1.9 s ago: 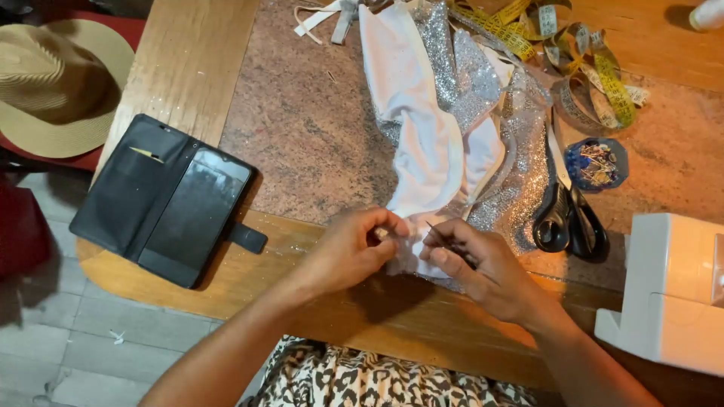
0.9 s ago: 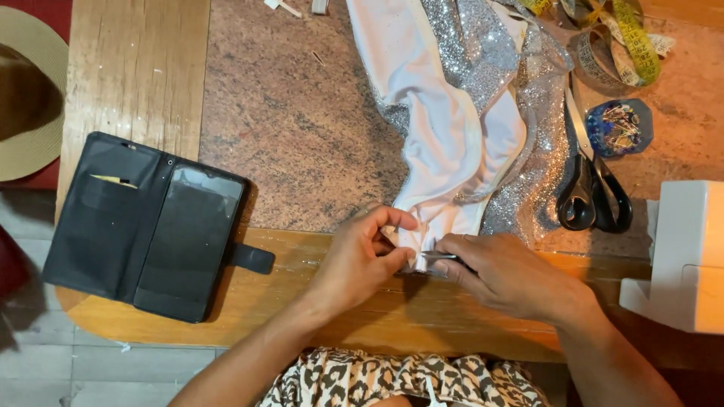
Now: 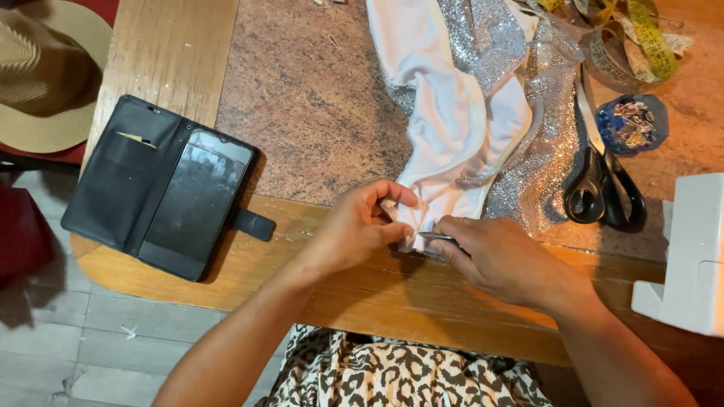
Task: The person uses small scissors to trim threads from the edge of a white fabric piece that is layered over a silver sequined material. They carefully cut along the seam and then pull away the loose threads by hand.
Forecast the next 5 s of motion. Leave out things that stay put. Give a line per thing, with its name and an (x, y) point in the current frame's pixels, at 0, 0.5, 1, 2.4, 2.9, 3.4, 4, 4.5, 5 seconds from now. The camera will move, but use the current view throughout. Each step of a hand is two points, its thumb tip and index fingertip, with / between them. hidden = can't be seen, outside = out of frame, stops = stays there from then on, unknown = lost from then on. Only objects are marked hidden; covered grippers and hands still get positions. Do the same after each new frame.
left hand: (407, 234)/(411, 203) (405, 233)/(410, 200) (399, 234)/(402, 201) stops
right hand: (436, 239)/(445, 248) (437, 244)/(443, 250) (435, 239)/(434, 244) (427, 243)/(436, 246) (427, 242)/(435, 247) (429, 243)/(437, 245) (425, 242)/(433, 245) stops

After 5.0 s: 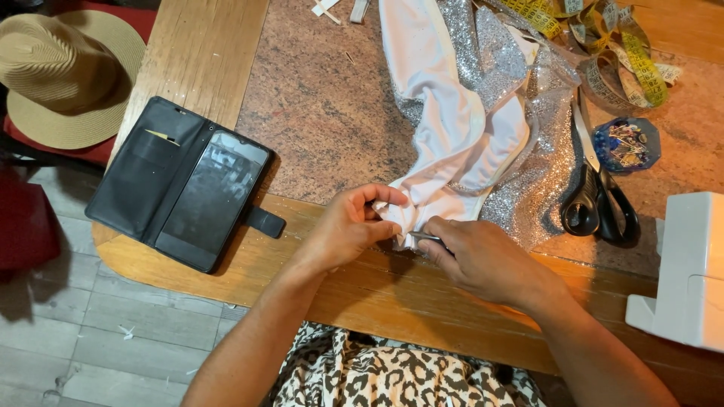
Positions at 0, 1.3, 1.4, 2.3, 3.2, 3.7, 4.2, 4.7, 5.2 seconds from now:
small blue-handled thread snips: (441, 241) (475, 270) (457, 287) (442, 287) (438, 286) (438, 285) (465, 255) (445, 252) (441, 290)
left hand: (400, 238)/(402, 206) (405, 240)/(396, 203) (407, 239)/(400, 215) (402, 237)/(397, 212) (401, 240)/(397, 213) (402, 240)/(397, 214) (405, 236)/(394, 215) (400, 237)/(391, 212) (394, 236)/(387, 219)
right hand: (426, 243)/(433, 247) (462, 226)/(433, 251) (448, 244)/(418, 272) (432, 247)/(407, 271) (425, 247)/(410, 266) (423, 245)/(410, 266) (437, 250)/(438, 245) (416, 252)/(429, 244) (428, 249)/(405, 274)

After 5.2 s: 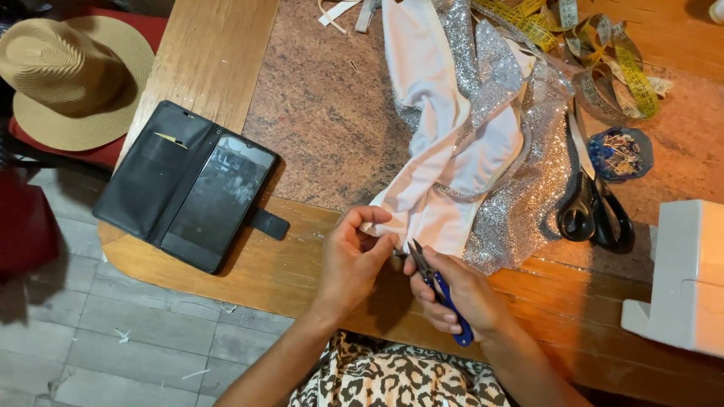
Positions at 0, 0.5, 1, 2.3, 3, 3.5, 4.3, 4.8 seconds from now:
small blue-handled thread snips: (441, 289) (442, 286) (440, 285) (435, 289) (442, 292) (447, 246) (428, 283) (427, 281)
left hand: (396, 237)/(389, 221) (392, 234)/(386, 221) (393, 235)/(387, 220) (392, 240)/(381, 225) (387, 236)/(378, 222) (394, 243)/(380, 223) (380, 232)/(361, 216) (381, 233)/(361, 219)
right hand: (428, 250)/(406, 274) (428, 245)/(406, 271) (425, 247)/(407, 268) (420, 252)/(407, 274) (435, 254)/(410, 279) (432, 235)/(423, 242) (411, 240)/(392, 266) (411, 240)/(394, 264)

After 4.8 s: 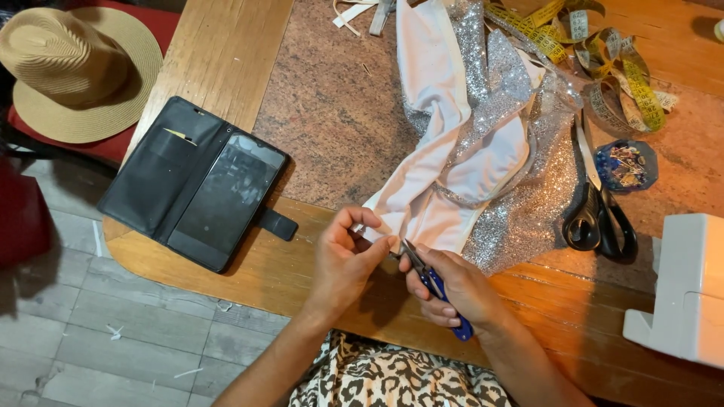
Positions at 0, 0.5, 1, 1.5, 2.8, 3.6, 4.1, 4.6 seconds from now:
small blue-handled thread snips: (436, 286) (436, 284) (482, 252) (463, 255) (457, 278) (451, 284) (430, 287) (431, 285)
white and silver sequined garment: (468, 136) (468, 134) (471, 140) (478, 151) (477, 145) (460, 140) stops
left hand: (391, 237)/(371, 223) (397, 247)/(377, 230) (377, 226)/(355, 189) (388, 273)/(377, 254) (400, 228)/(394, 237) (386, 238)/(387, 232) (382, 236)/(383, 239) (380, 237)/(381, 240)
right hand: (420, 245)/(402, 268) (421, 243)/(406, 265) (454, 249)/(458, 240) (426, 264)/(434, 238) (443, 237)/(416, 241) (439, 249)/(414, 261) (413, 248)/(396, 270) (413, 247)/(396, 269)

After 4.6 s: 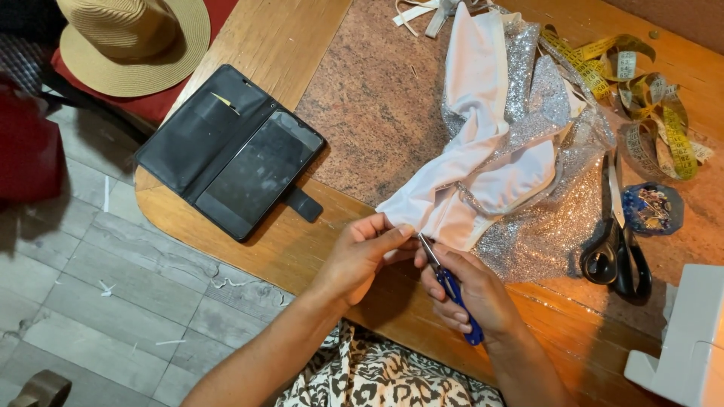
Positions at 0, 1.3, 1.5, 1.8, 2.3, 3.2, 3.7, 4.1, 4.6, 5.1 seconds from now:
small blue-handled thread snips: (450, 286) (448, 287) (449, 287) (450, 287) (466, 296) (464, 232) (471, 233) (445, 291) stops
right hand: (438, 246)/(417, 265) (434, 247)/(419, 266) (434, 247)/(420, 265) (433, 247)/(419, 266) (454, 255)/(429, 275) (432, 239)/(450, 218) (441, 240)/(454, 228) (437, 257)/(410, 267) (435, 253)/(409, 265) (436, 251)/(411, 261)

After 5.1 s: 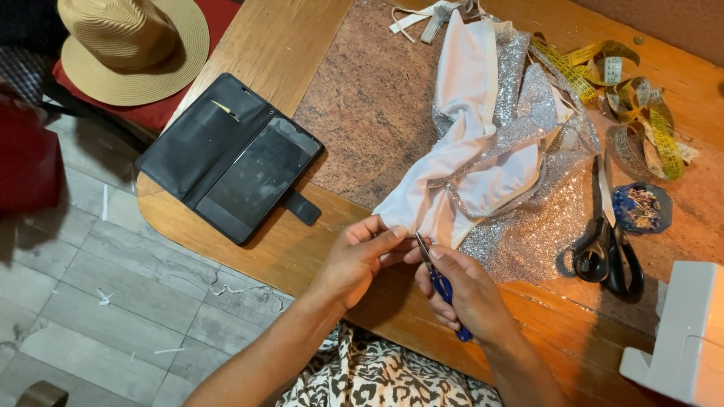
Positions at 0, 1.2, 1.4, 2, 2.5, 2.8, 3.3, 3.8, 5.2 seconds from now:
left hand: (403, 233)/(403, 234) (399, 229)/(401, 230) (401, 230)/(404, 229) (402, 231)/(402, 231) (401, 229)/(404, 227) (401, 229)/(406, 226) (403, 233)/(403, 229) (397, 225)/(397, 223) (393, 223)/(396, 221)

